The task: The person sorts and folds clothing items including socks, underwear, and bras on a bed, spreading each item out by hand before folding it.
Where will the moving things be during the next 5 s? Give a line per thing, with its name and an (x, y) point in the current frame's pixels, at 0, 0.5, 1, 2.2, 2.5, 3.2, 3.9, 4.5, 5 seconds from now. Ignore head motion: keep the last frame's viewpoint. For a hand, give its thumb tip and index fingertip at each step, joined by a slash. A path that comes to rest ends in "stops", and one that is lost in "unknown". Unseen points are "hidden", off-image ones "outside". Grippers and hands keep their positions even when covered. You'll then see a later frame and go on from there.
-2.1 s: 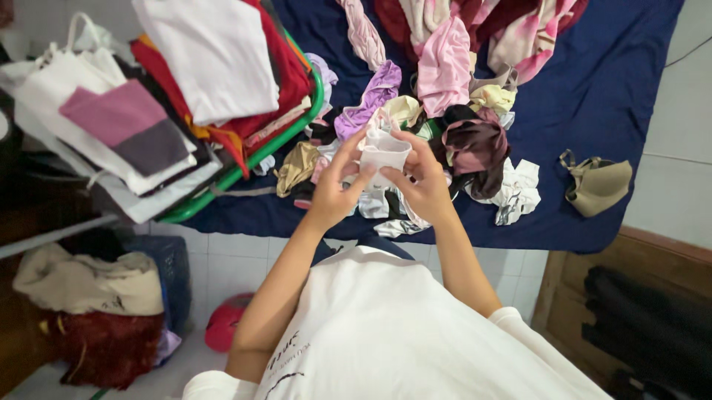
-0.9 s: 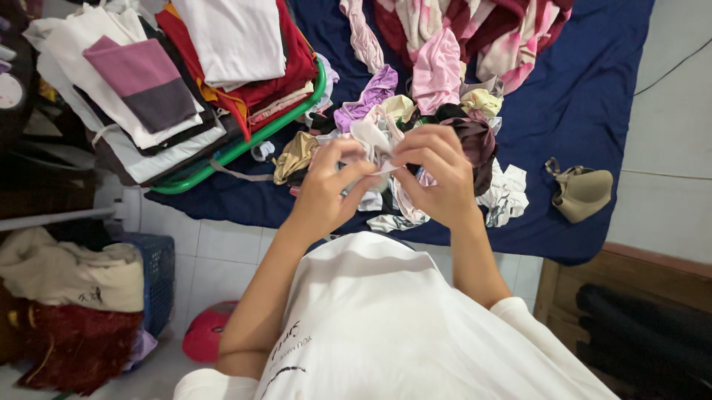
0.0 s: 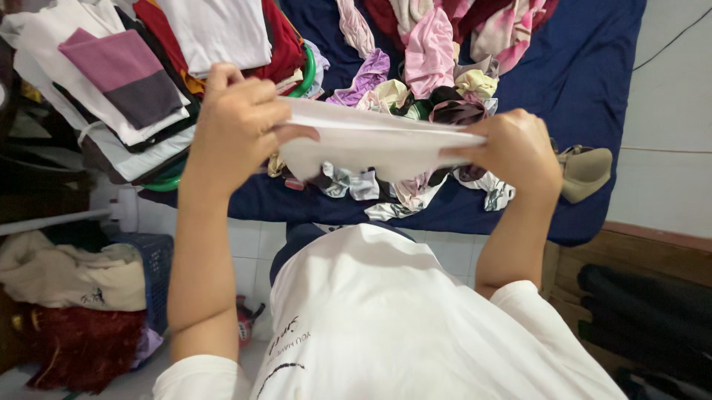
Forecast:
white camisole: (376, 139) (398, 87) (400, 136) (406, 108) (385, 111) (292, 57) (222, 46) stops
pink floral underwear: (356, 130) (356, 130) (356, 130) (356, 130) (356, 130) (356, 130) (367, 131) (374, 132) (366, 127)
left hand: (314, 142)/(279, 125) (303, 82)/(284, 74) (314, 92)/(363, 113) (338, 101)/(334, 81) (401, 160)/(399, 133) (230, 85)/(237, 58) (284, 151)/(285, 141) (342, 144)/(344, 128) (363, 145)/(368, 123)
right hand: (453, 154)/(466, 136) (497, 108)/(515, 100) (480, 99)/(461, 87) (488, 96)/(485, 90) (391, 144)/(403, 108) (318, 57)/(311, 14) (379, 129)/(384, 111) (367, 173)/(367, 166) (389, 132)/(388, 125)

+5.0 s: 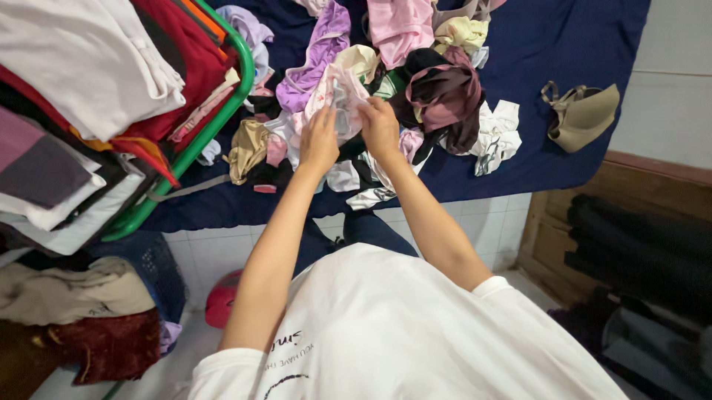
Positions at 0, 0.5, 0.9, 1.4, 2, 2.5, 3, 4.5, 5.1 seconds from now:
pink floral underwear: (337, 102) (309, 140) (332, 173) (339, 144) (357, 128) (345, 133) (343, 114) (289, 124) (287, 122)
maroon and brown bra: (445, 94) (445, 94) (445, 94) (445, 94) (437, 93) (393, 87) (507, 78) (490, 94) (490, 94)
black sock: hidden hidden hidden hidden hidden hidden (360, 80) (332, 84) (332, 83)
green and white sock: (389, 87) (389, 87) (389, 87) (389, 87) (389, 87) (389, 87) (389, 87) (389, 87) (377, 71)
left hand: (334, 132)/(336, 106) (295, 164)/(295, 148) (271, 174)/(258, 164) (296, 163)/(289, 157) (330, 142)/(326, 137) (338, 139)/(333, 133) (300, 118)/(295, 116) (265, 151)/(258, 149) (269, 159)/(260, 157)
right hand: (361, 114)/(359, 106) (352, 188)/(338, 178) (404, 172)/(400, 170) (410, 150)/(408, 139) (405, 109)/(406, 101) (382, 132)/(382, 116) (513, 86)/(520, 68) (330, 133)/(335, 108) (376, 98)/(389, 66)

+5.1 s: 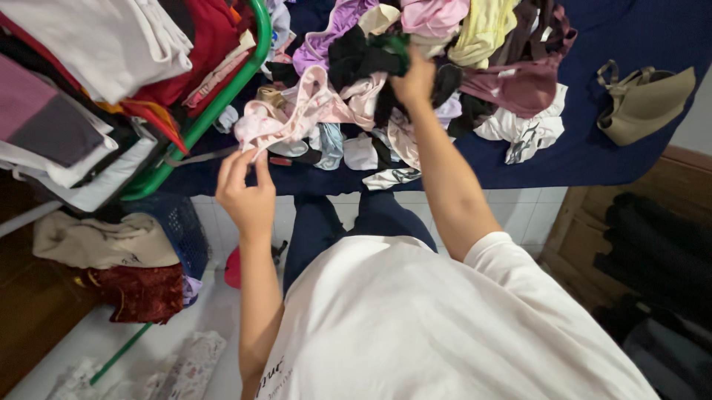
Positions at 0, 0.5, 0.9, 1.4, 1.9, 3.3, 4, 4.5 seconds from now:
pink floral underwear: (284, 111) (282, 121) (284, 140) (322, 174) (323, 176) (291, 176) outside outside
green and white sock: (394, 50) (366, 98) (377, 75) stops
left hand: (262, 152)/(253, 148) (272, 157)/(264, 151) (263, 170)/(254, 163) (237, 171)/(222, 178) (226, 167)/(216, 158) (272, 156)/(236, 101) outside (185, 101)/(163, 89)
right hand: (393, 80)/(410, 45) (380, 123)/(379, 89) (339, 135)/(337, 125) (418, 154)/(413, 91) (448, 145)/(440, 128) (327, 145)/(325, 127) outside (309, 10)/outside

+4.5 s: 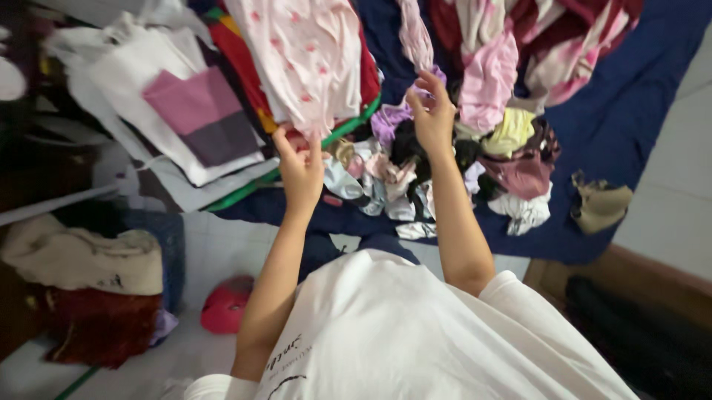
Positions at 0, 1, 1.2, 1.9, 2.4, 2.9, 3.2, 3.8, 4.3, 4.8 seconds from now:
purple underwear: (398, 114) (398, 114) (391, 100) (403, 160) (464, 132) (461, 238) (466, 197) (460, 214) (438, 236) (437, 222)
left hand: (316, 137)/(297, 124) (371, 176)/(367, 172) (372, 176)/(370, 171) (407, 165)/(390, 146) (408, 166)/(392, 132) (463, 203)/(444, 212) (423, 194)/(413, 187) (410, 214)/(404, 206) (429, 268)/(436, 259) (408, 270)/(399, 261)
right hand: (410, 96)/(422, 74) (374, 137)/(373, 131) (362, 132)/(363, 127) (425, 172)/(436, 155) (487, 169)/(493, 167) (586, 237)/(564, 237) (521, 237)/(526, 228) (536, 200)/(552, 197) (503, 201)/(511, 193) (512, 194)/(516, 185)

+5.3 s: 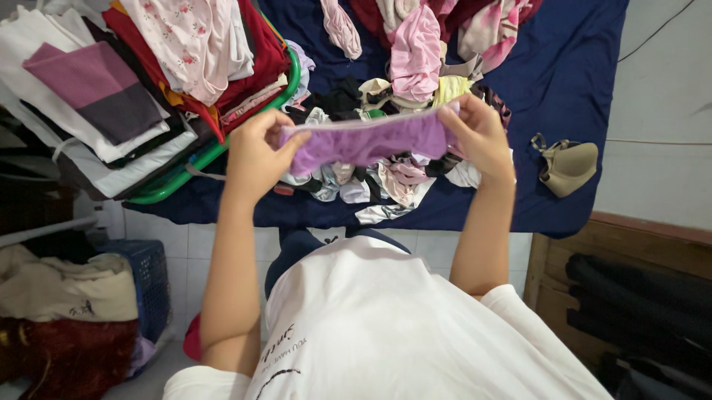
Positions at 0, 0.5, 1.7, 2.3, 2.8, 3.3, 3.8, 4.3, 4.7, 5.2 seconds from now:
purple underwear: (373, 141) (348, 129) (379, 152) (367, 123) (391, 112) (383, 113) (293, 120) (196, 30) (182, 2) (178, 30)
left hand: (307, 137)/(291, 131) (346, 128)/(344, 124) (342, 163)/(357, 141) (329, 132)/(338, 118) (342, 178)/(325, 156) (319, 189)/(336, 175) (301, 147)/(296, 115) (214, 73)/(185, 42) (206, 62)/(166, 33) (295, 107)/(292, 107)
right hand: (442, 109)/(444, 112) (377, 140)/(380, 123) (404, 140)/(403, 127) (429, 78)/(433, 74) (467, 67)/(464, 65) (439, 66)/(440, 56) (324, 56)/(316, 42) (219, 34)/outside outside (312, 100)/(315, 76)

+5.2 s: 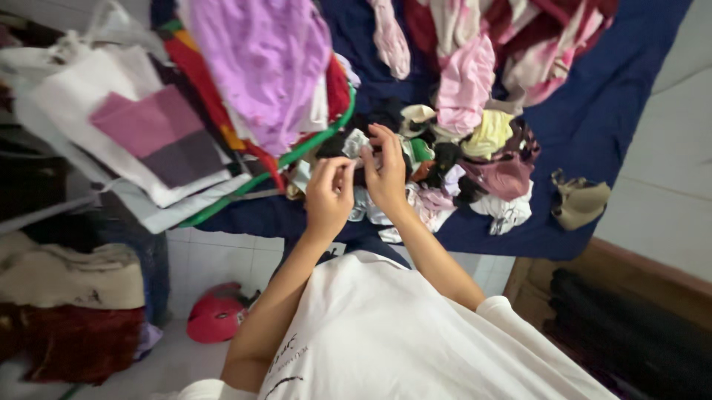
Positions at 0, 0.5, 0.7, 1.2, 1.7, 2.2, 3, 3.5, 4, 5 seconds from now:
green and white sock: (418, 151) (418, 151) (418, 151) (437, 152) (455, 153) (461, 161) stops
white patterned underwear: (356, 143) (356, 143) (356, 143) (356, 143) (363, 153) (421, 154) (458, 197) (412, 225) (414, 258) (457, 235)
left hand: (352, 164)/(349, 163) (403, 185)/(402, 183) (390, 183)/(390, 179) (344, 180)/(339, 168) (351, 153)/(346, 141) (407, 166)/(415, 155) (368, 175)/(373, 172) (350, 223)/(351, 201) (415, 241)/(391, 235) (362, 197)/(365, 184)
right hand: (365, 149)/(371, 127) (423, 177)/(428, 165) (405, 180)/(409, 166) (404, 171)/(401, 158) (440, 161)/(463, 144) (421, 178)/(430, 162) (533, 202)/(518, 189) (457, 224)/(455, 233) (429, 237)/(410, 216) (495, 222)/(519, 225)

